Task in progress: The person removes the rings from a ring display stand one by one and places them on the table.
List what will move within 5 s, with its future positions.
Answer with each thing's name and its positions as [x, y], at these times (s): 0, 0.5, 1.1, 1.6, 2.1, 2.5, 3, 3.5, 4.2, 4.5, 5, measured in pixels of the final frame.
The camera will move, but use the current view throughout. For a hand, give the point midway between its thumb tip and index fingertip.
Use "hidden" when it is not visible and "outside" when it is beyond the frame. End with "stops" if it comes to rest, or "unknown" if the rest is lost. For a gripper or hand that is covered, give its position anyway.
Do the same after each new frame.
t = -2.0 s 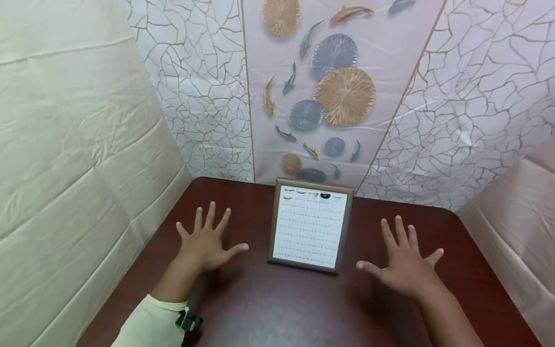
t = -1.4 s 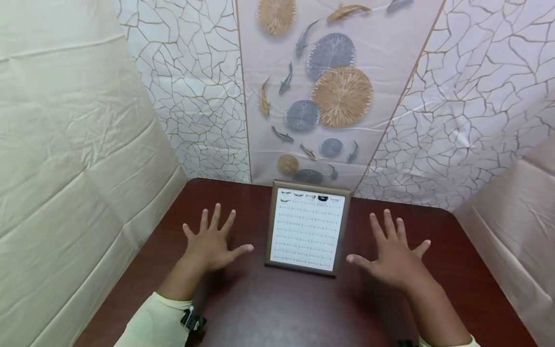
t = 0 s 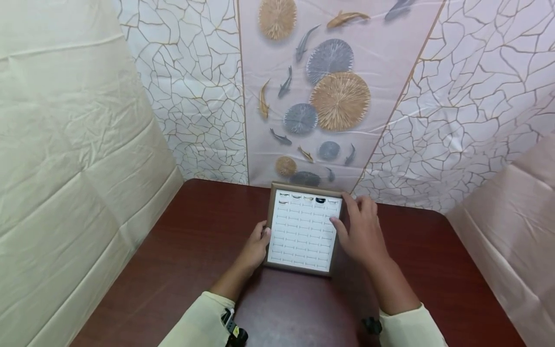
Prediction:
thin silver ring: [333, 201] [333, 201] [333, 201] [345, 205] [375, 228] hidden hidden hidden [375, 265] stops
right hand: [342, 204] [338, 203] [341, 203] [354, 207] [381, 227] [387, 253] [383, 260] [380, 263] [358, 219] [339, 206] [324, 201]

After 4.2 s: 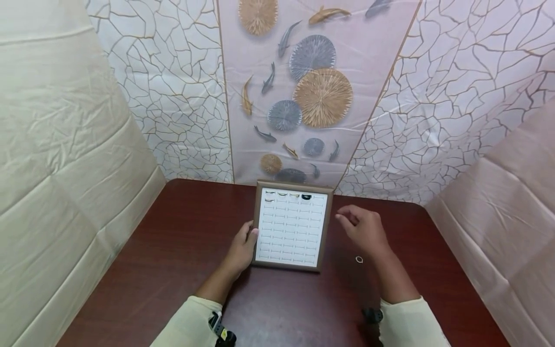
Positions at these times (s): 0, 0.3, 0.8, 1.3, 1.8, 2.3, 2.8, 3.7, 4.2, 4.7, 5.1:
wide black ring: [306, 197] [306, 197] [307, 197] [305, 196] [306, 198] [317, 210] [351, 226] [350, 253] [349, 256] stops
right hand: [342, 215] [325, 203] [309, 198] [309, 200] [313, 201] [324, 214] [356, 228] [354, 252] [352, 256] [348, 239] [338, 225]

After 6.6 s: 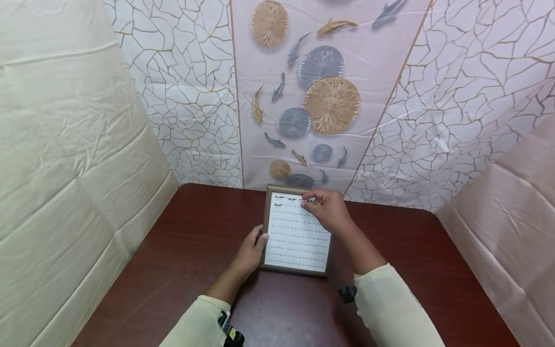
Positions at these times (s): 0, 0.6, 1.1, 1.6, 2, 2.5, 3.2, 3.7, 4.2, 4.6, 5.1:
gold ring: [303, 200] [303, 199] [306, 200] [318, 203] [326, 204] [341, 208] [358, 223] [362, 241] [364, 258] [368, 268] [367, 272]
right hand: [306, 201] [308, 202] [312, 203] [323, 206] [330, 209] [345, 214] [362, 229] [366, 247] [371, 264] [375, 273] [374, 275]

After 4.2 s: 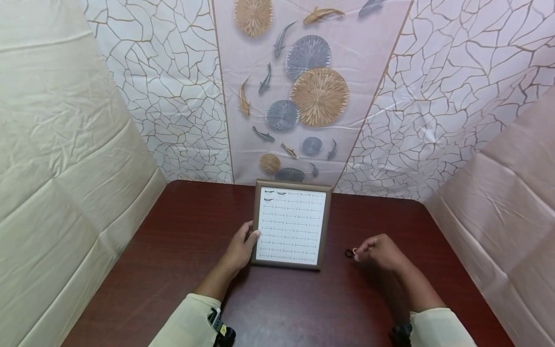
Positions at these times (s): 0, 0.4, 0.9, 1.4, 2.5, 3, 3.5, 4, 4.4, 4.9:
gold ring: [355, 251] [358, 260] [358, 264] stops
right hand: [361, 256] [366, 264] [365, 267] [364, 263] [327, 232] [308, 219] [293, 201] [284, 196] stops

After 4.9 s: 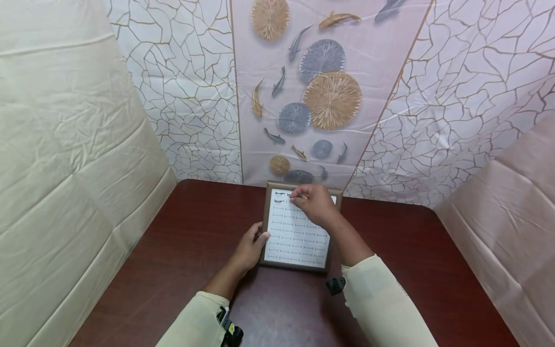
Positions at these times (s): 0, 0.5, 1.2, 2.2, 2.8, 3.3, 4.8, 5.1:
thin dark metal ring: [290, 196] [292, 195] [306, 198] [348, 227] [357, 255] [357, 266] stops
right hand: [296, 200] [299, 200] [312, 202] [355, 232] [361, 253] [362, 265] [363, 256] [360, 244]

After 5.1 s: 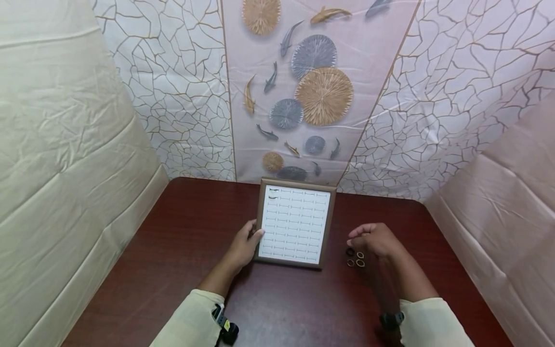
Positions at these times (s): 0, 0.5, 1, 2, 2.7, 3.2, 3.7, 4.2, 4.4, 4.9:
dark patterned metal ring: [274, 190] [274, 190] [274, 190] [274, 190] [273, 190] [273, 190] [273, 191] [279, 193] [287, 196] [305, 204]
right hand: [352, 239] [345, 219] [334, 201] [286, 192] [276, 192] [277, 193] [279, 194] [285, 196] [293, 199] [311, 208]

